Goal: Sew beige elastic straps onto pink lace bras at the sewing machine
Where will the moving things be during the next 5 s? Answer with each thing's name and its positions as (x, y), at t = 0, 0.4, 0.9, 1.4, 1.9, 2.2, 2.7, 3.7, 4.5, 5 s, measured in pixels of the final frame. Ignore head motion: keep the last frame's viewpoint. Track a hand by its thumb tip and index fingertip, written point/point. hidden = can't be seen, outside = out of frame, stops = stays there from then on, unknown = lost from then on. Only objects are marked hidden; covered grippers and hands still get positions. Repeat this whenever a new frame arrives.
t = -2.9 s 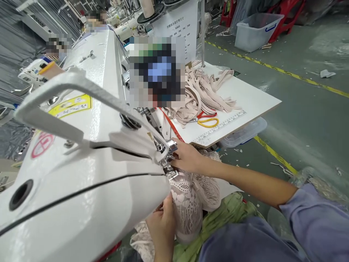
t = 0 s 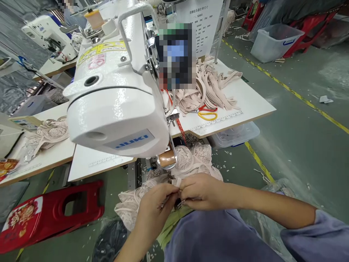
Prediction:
pink lace bra: (191, 175) (202, 173) (188, 182) (183, 191) (183, 190) (181, 187) (178, 177) (185, 171) (185, 170) (181, 169)
left hand: (174, 193)/(180, 193) (181, 185)/(178, 192) (171, 181)/(175, 184) (169, 183)/(174, 182) (170, 178)/(175, 176) (166, 171)/(170, 175) (158, 171)/(164, 162) (163, 169)/(166, 157) (160, 170)/(165, 156) (157, 169)/(157, 163)
right hand: (183, 201)/(184, 207) (179, 195)/(179, 199) (176, 187)/(174, 193) (176, 175)/(178, 182) (177, 180)/(176, 186) (171, 169)/(171, 173) (169, 158)/(176, 162) (172, 151)/(162, 145) (169, 149)/(159, 145) (171, 151)/(164, 141)

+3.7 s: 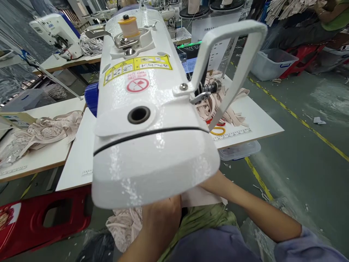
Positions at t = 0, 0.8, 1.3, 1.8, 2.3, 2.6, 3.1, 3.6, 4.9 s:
pink lace bra: (199, 196) (199, 196) (193, 193) (195, 222) (182, 229) (190, 227) (192, 225) (203, 220) (188, 232)
red and yellow scissors: (218, 129) (218, 129) (218, 129) (218, 129) (218, 129) (218, 129) (218, 129) (211, 127) (198, 220)
left hand: (172, 190)/(176, 176) (168, 190)/(175, 175) (166, 190)/(165, 181) (168, 215)/(175, 220) (148, 208)/(146, 210) (159, 197)/(164, 198) (169, 198)/(172, 205) (176, 200)/(175, 213) (166, 200)/(168, 211)
right hand: (184, 171)/(173, 162) (180, 168)/(170, 162) (183, 170)/(174, 157) (186, 235)/(185, 237) (158, 201)/(160, 202) (169, 212)/(168, 214) (172, 200)/(167, 199) (215, 129)/(209, 123) (207, 227)/(194, 207)

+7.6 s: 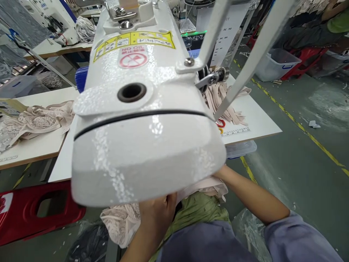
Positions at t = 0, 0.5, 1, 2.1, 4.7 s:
pink lace bra: (202, 188) (194, 179) (194, 182) (197, 199) (227, 224)
left hand: (171, 184)/(173, 173) (171, 185)/(170, 175) (169, 183)/(170, 176) (170, 194)/(175, 188) (223, 223)/(210, 203)
right hand: (174, 152)/(177, 154) (176, 153)/(178, 154) (176, 153)/(180, 154) (190, 168)/(186, 171) (209, 202)/(210, 203)

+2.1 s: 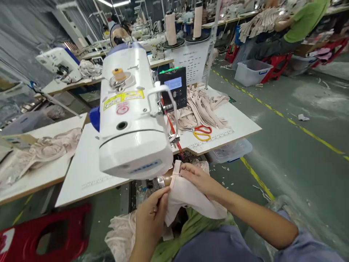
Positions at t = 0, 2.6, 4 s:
pink lace bra: (188, 196) (218, 217) (203, 227)
left hand: (165, 195)/(170, 190) (211, 214)/(203, 202) unknown
right hand: (178, 170)/(178, 174) (201, 201)/(204, 203) (191, 206)/(188, 205)

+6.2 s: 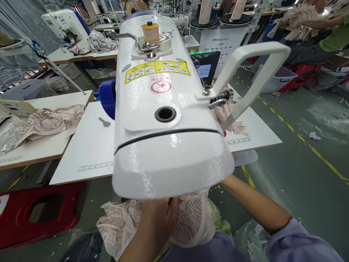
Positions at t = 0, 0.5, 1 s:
pink lace bra: (191, 217) (193, 218) (197, 210)
left hand: (175, 191)/(182, 193) (175, 192)/(181, 180) (176, 192)/(182, 187)

